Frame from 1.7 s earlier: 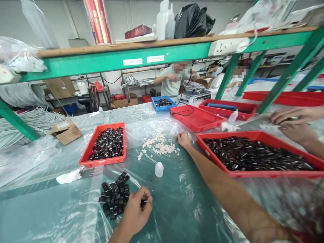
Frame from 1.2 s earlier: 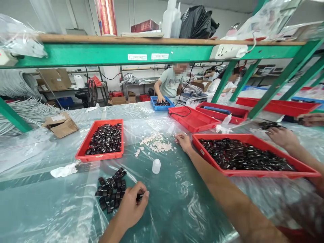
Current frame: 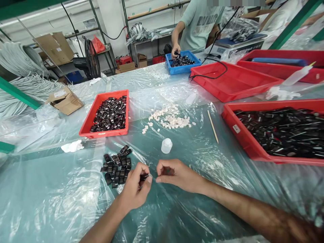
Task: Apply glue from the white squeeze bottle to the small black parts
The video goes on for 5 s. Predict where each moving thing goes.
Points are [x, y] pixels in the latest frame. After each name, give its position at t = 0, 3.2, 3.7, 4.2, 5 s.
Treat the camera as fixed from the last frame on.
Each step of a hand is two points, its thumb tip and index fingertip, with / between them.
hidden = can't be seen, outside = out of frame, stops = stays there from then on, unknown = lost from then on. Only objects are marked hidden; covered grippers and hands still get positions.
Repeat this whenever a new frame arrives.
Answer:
white squeeze bottle: [167, 146] [167, 146] [167, 146] [167, 146] [163, 151]
small black plastic part: [144, 178] hidden [124, 161] hidden hidden

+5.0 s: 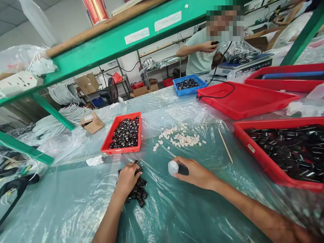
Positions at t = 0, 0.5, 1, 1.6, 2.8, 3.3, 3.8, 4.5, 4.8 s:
white squeeze bottle: [174, 168] [170, 170] [172, 162] [173, 162] [171, 173] [171, 180] [172, 176] stops
small black plastic part: [138, 170] [148, 169] [151, 169] [155, 175] [154, 175] [154, 177] stops
left hand: [140, 170]/[140, 170] [150, 171]/[153, 169] [154, 171]/[152, 171] [160, 175]/[156, 176] [156, 175]/[155, 175] [158, 178]/[158, 179] stops
right hand: [174, 174]/[172, 167] [174, 176]/[167, 165] [176, 167]/[168, 159] [176, 168]/[169, 157] [178, 176]/[170, 168] [179, 182]/[169, 174] [179, 180]/[171, 172] [180, 182]/[170, 172] [181, 183]/[169, 172]

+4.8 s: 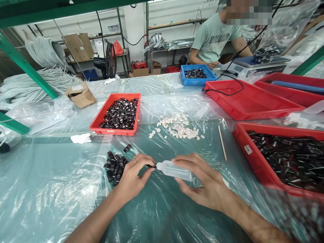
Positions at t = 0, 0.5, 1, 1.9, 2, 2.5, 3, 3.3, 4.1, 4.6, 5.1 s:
white squeeze bottle: [175, 170] [184, 163] [185, 160] [178, 165] [177, 168] [177, 172] [176, 174] [173, 176] [168, 151] [171, 152] [171, 152]
left hand: [152, 166]/[155, 168] [151, 168]/[151, 167] [148, 156]/[152, 163] [153, 163]/[154, 162] [152, 166]/[156, 165] [152, 166]/[158, 166] [153, 166]/[158, 166] [152, 166]/[158, 166] [152, 166]/[155, 164] [154, 169]/[157, 166] [157, 169]/[160, 166]
right hand: [180, 176]/[172, 164] [184, 167]/[183, 157] [184, 164]/[184, 154] [181, 169]/[178, 160] [180, 170]/[175, 162] [181, 177]/[174, 168] [182, 179]/[174, 172] [182, 184]/[170, 179] [170, 157]/[169, 149] [195, 135]/[196, 135] [200, 130]/[199, 135]

